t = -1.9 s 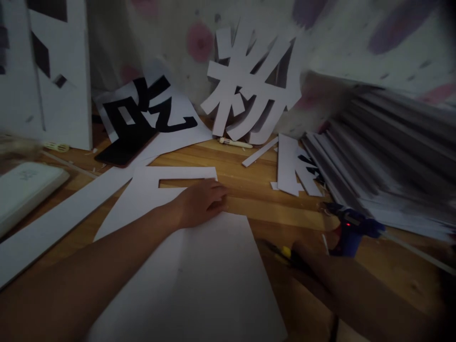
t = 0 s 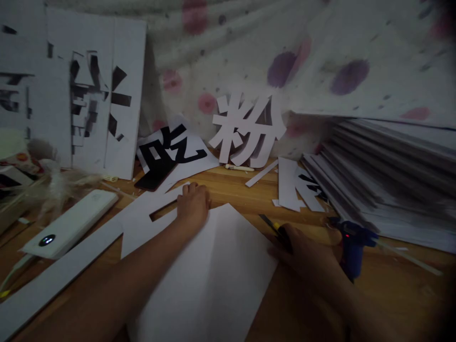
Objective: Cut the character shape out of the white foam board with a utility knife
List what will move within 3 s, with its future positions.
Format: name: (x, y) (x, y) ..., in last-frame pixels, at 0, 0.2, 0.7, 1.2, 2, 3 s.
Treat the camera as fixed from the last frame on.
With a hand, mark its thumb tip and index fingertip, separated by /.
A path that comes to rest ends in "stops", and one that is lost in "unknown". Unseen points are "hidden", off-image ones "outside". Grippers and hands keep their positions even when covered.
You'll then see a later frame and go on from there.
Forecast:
yellow and black utility knife: (281, 235) (274, 220) (233, 227) (243, 231) (242, 234) (240, 231)
white foam board with slot cutout: (196, 264) (197, 258) (193, 255) (196, 254) (194, 256) (193, 259)
left hand: (208, 198)/(206, 192) (205, 202)/(208, 199) (204, 212)/(218, 201) (210, 217)/(212, 200) (210, 216)/(212, 199) (212, 213)/(224, 207)
right hand: (274, 243)/(280, 234) (271, 225)/(277, 224) (233, 235)/(236, 236) (244, 236)/(248, 235) (242, 240)/(243, 240) (243, 236)/(246, 233)

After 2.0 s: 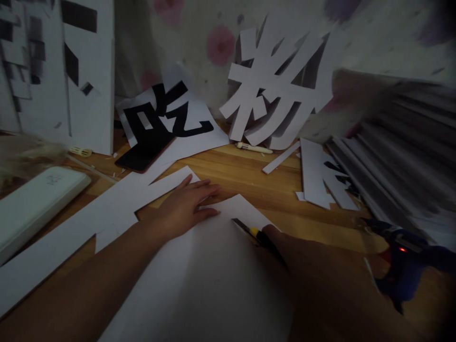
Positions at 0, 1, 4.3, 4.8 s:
white foam board with slot cutout: (196, 264) (195, 270) (195, 276) (196, 275)
left hand: (219, 212)/(221, 188) (222, 208)/(237, 199) stops
right hand: (261, 246)/(260, 243) (263, 242)/(264, 235) unknown

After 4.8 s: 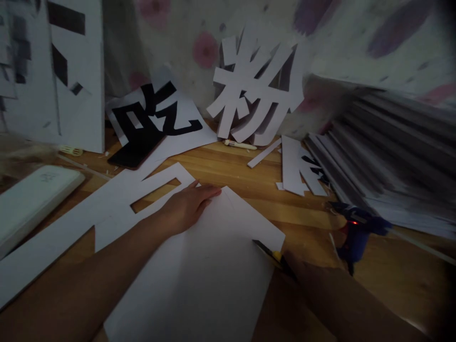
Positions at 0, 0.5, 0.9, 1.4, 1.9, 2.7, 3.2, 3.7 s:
yellow and black utility knife: hidden (249, 224) (243, 219) (240, 217) (247, 225) (280, 260) (299, 249) (282, 205)
white foam board with slot cutout: (189, 256) (189, 255) (189, 254) (190, 255) (190, 257) (189, 258) (195, 259) (190, 240)
left hand: (210, 198)/(222, 190) (210, 199)/(221, 189) (211, 198)/(223, 191) (212, 198)/(222, 190) (212, 199)/(222, 191) (211, 198)/(222, 191) (203, 184)/(211, 169) (155, 159)/(143, 136)

